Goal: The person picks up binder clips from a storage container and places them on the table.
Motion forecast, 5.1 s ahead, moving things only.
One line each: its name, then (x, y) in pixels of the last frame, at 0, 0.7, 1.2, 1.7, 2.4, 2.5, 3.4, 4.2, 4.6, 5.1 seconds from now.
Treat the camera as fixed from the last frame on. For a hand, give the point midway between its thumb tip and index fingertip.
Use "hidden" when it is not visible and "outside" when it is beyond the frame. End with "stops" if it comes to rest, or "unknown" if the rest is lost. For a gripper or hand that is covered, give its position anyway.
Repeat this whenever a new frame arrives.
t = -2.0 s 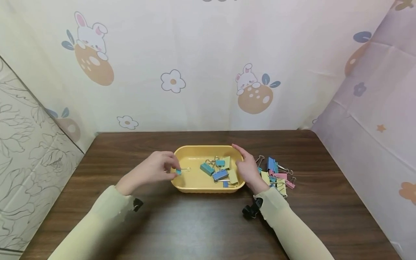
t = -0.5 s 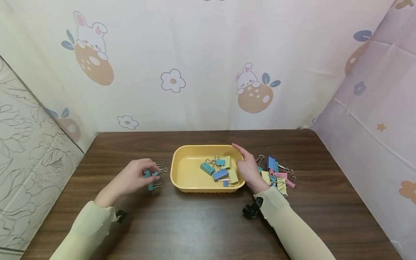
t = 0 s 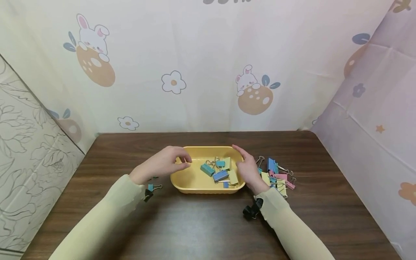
large teal binder clip: (207, 170) (210, 172) (210, 170) (207, 172) (200, 172) (200, 170) (174, 166) (148, 185) (145, 187) (142, 187)
left hand: (195, 166) (215, 167) (216, 173) (211, 174) (206, 174) (205, 172) (179, 169) (153, 188) (149, 189) (147, 190)

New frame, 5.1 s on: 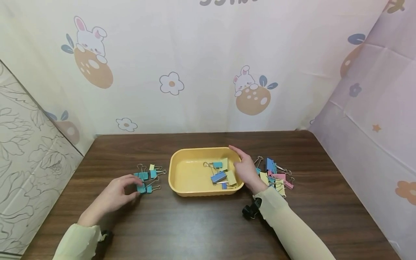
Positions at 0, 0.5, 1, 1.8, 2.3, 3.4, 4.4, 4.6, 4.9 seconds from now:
large blue binder clip: (219, 176) (219, 176) (219, 176) (219, 177) (219, 177) (207, 170) (155, 177) (154, 182) (156, 181)
left hand: (146, 191) (154, 183) (199, 179) (226, 179) (226, 181) (215, 172) (163, 180) (161, 184) (163, 184)

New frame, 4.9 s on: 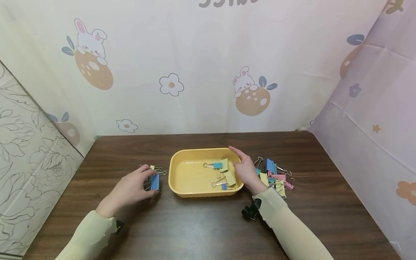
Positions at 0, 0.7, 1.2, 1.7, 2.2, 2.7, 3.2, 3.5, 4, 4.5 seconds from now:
large yellow binder clip: (224, 165) (224, 165) (224, 165) (224, 165) (224, 165) (226, 168) (228, 169) (228, 168) (229, 166) (226, 156)
left hand: (163, 185) (167, 184) (171, 173) (208, 161) (227, 162) (231, 171) (239, 172) (239, 171) (238, 167) (234, 158)

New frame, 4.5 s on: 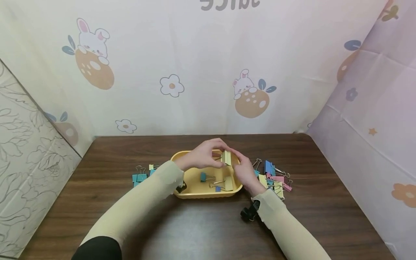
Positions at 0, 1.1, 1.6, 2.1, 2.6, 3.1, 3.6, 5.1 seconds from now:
large yellow binder clip: (226, 157) (165, 166) (147, 177) (141, 179) (141, 178) hidden hidden hidden
left hand: (234, 159) (169, 170) (152, 180) (148, 181) (148, 180) (170, 170) (201, 170) (206, 177)

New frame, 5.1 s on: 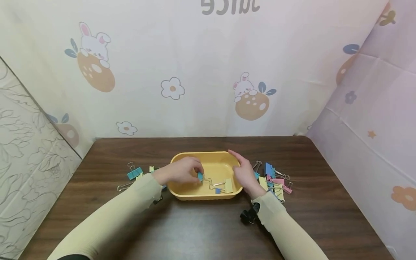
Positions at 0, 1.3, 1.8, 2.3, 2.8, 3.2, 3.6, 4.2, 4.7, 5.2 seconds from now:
medium teal binder clip: (200, 176) (152, 183) (149, 186) (147, 181) stops
left hand: (207, 179) (159, 185) (155, 187) (165, 180) (202, 180) (221, 187) (225, 191) (225, 193) (220, 193) (216, 195)

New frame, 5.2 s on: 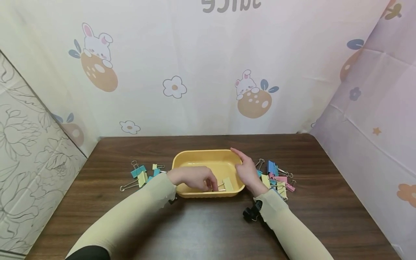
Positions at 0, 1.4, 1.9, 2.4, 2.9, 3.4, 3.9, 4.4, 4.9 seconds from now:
small blue binder clip: hidden (207, 184) (206, 180) (205, 174) (184, 174) (156, 176) (147, 178) (149, 173) hidden
left hand: (219, 193) (216, 186) (214, 182) (213, 176) (190, 177) (164, 178) (153, 179) (155, 175) (156, 175)

